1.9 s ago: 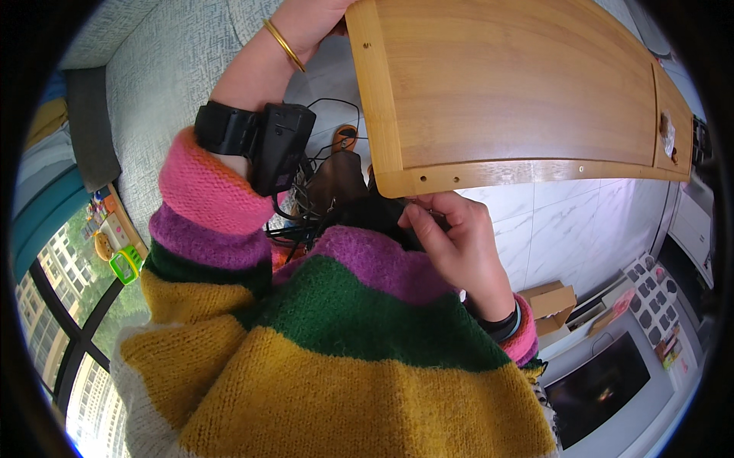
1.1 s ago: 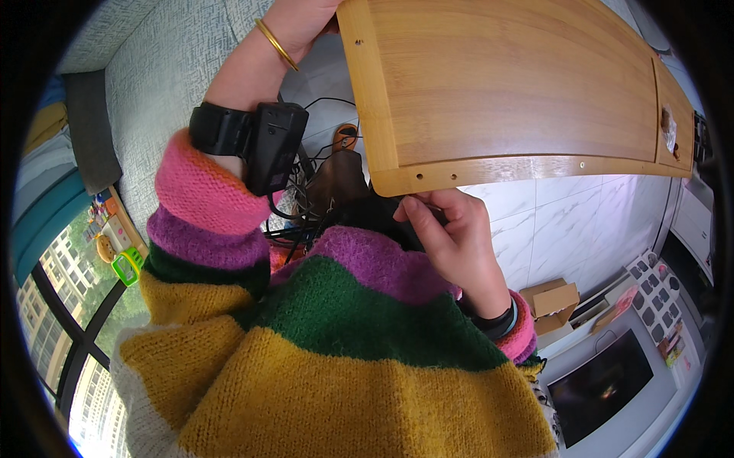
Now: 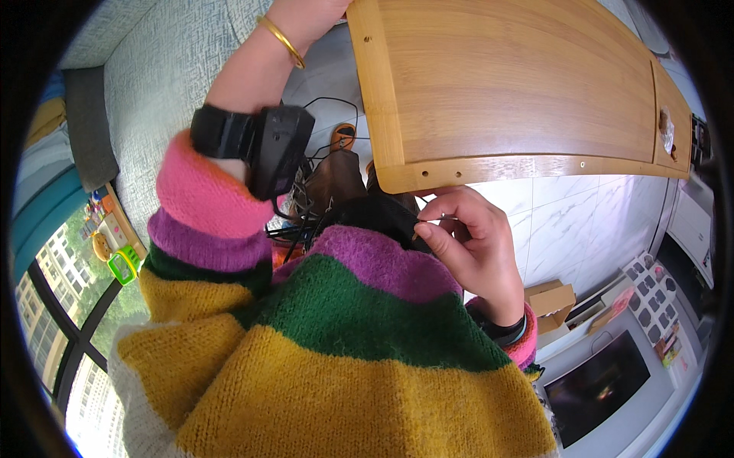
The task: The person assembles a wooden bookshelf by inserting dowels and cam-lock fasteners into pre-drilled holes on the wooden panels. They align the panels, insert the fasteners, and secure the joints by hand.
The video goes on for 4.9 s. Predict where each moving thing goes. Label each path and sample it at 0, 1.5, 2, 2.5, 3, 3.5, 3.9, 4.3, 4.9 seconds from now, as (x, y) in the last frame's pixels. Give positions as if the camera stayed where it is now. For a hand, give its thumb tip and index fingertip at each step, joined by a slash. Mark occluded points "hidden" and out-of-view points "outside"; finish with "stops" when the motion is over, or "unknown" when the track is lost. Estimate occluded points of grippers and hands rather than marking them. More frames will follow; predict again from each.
silver hex key: (448, 216) hidden hidden hidden hidden hidden hidden (487, 145) (434, 103)
small brass screw: (416, 234) (460, 186) (443, 180) (427, 176) (429, 175) (432, 175) (434, 174) (424, 164) (422, 144)
left hand: outside (411, 173)/(436, 126) (417, 168)/(439, 129) (417, 171)/(438, 129) (421, 174)/(442, 128) (425, 173)/(445, 133) (417, 180)/(424, 167) (413, 165)/(411, 164) (409, 155)/(402, 154)
right hand: (421, 229)/(429, 219) (474, 186)/(489, 179) (449, 187)/(465, 183) (438, 188)/(441, 179) (430, 187)/(432, 183) (435, 179)/(444, 183) (443, 184)/(439, 176) (488, 176)/(482, 165) (445, 149)/(444, 139)

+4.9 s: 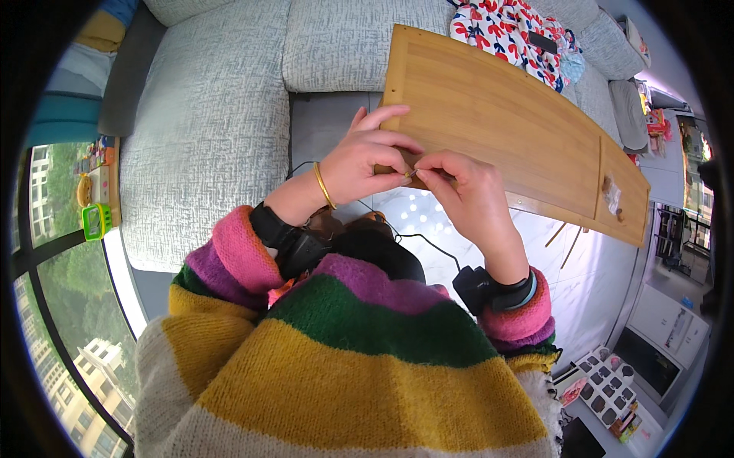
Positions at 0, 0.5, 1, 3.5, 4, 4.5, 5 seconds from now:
silver hex key: (420, 171) (439, 169) (440, 167) (436, 251) (436, 251) (426, 251) (503, 312)
left hand: (399, 180)/(394, 178) (410, 180)/(405, 176) (408, 176)/(405, 173) (245, 22)/outside unknown
right hand: (426, 172)/(426, 166) (431, 172)/(433, 167) (436, 174)/(434, 169) (411, 283)/(407, 285) (429, 253)/(427, 253) (425, 253)/(428, 250) (504, 324)/(503, 319)

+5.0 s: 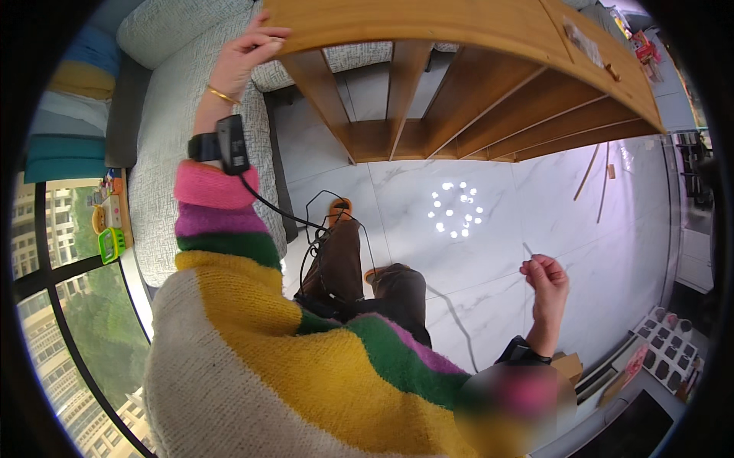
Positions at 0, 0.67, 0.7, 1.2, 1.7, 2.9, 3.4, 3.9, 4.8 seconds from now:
silver hex key: (529, 250) (348, 55) (348, 54) (337, 63) (339, 52) (365, 74) (338, 53) (314, 36) hidden
left hand: (275, 44)/(279, 45) (323, 73)/(318, 70) (323, 73)/(318, 71) (323, 74)/(320, 71) (327, 73)/(324, 71) (332, 69)/(329, 69) (328, 70)/(323, 68) (323, 66)/(319, 62) (315, 73)/(314, 65)
right hand: (531, 260)/(530, 256) (334, 46)/(338, 42) (333, 46)/(337, 42) (326, 49)/(326, 49) (323, 44)/(321, 43) (326, 45)/(326, 49) (334, 54)/(343, 55) (301, 45)/(316, 35) (299, 58)/(307, 58)

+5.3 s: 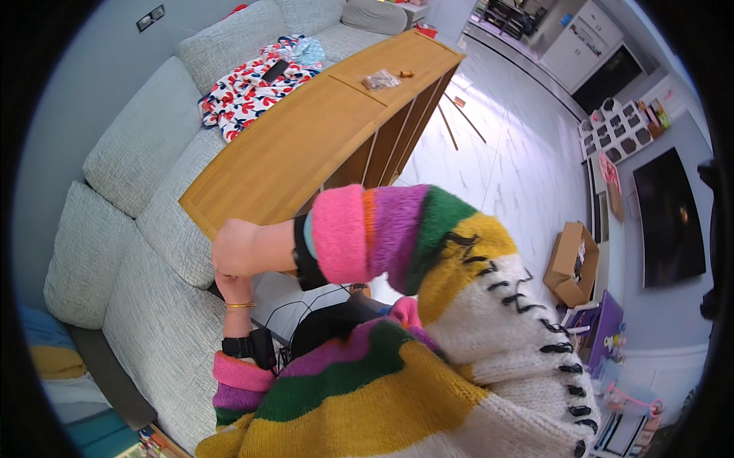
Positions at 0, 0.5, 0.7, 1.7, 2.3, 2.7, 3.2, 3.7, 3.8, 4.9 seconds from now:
silver hex key: hidden hidden hidden (276, 242) (271, 239) (262, 239) (280, 239) (264, 224) (267, 221) (282, 218)
small brass screw: hidden hidden hidden hidden (265, 245) (260, 244) (265, 237) (270, 229) (271, 227) (284, 226)
left hand: (247, 257)/(241, 254) (255, 249)/(250, 246) (258, 248)/(252, 244) (260, 254)/(245, 245) (297, 249)/(296, 257) (294, 242)/(278, 241) (288, 240)/(266, 229) (284, 235)/(260, 221) (281, 235)/(259, 220) (298, 243)/(269, 229)
right hand: (237, 270)/(237, 263) (242, 246)/(237, 240) (236, 244)/(233, 237) (271, 233)/(268, 232) (279, 227)/(260, 234) (281, 229)/(256, 235) (271, 233)/(259, 231) (244, 232)/(268, 218) (246, 227)/(271, 216) (259, 215)/(280, 217)

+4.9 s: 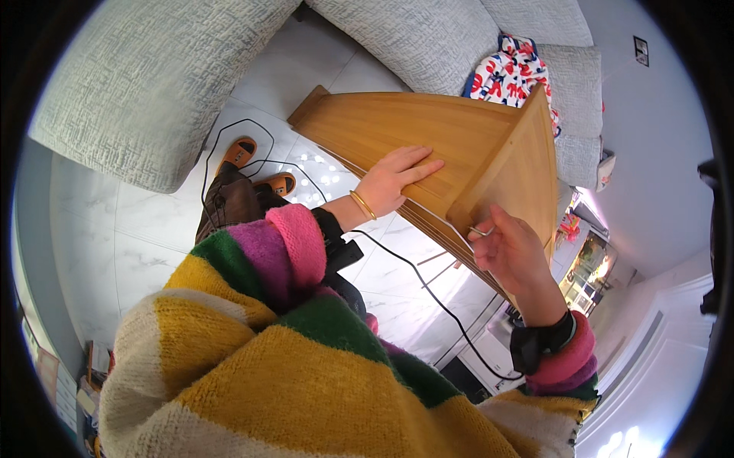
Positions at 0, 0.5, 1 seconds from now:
silver hex key: (482, 232) (478, 220) (467, 242)
left hand: (404, 185)/(439, 162) (397, 176)/(435, 151) (397, 175)/(432, 146)
right hand: (493, 201)/(480, 223) (483, 228)/(497, 219) (472, 244)/(476, 216)

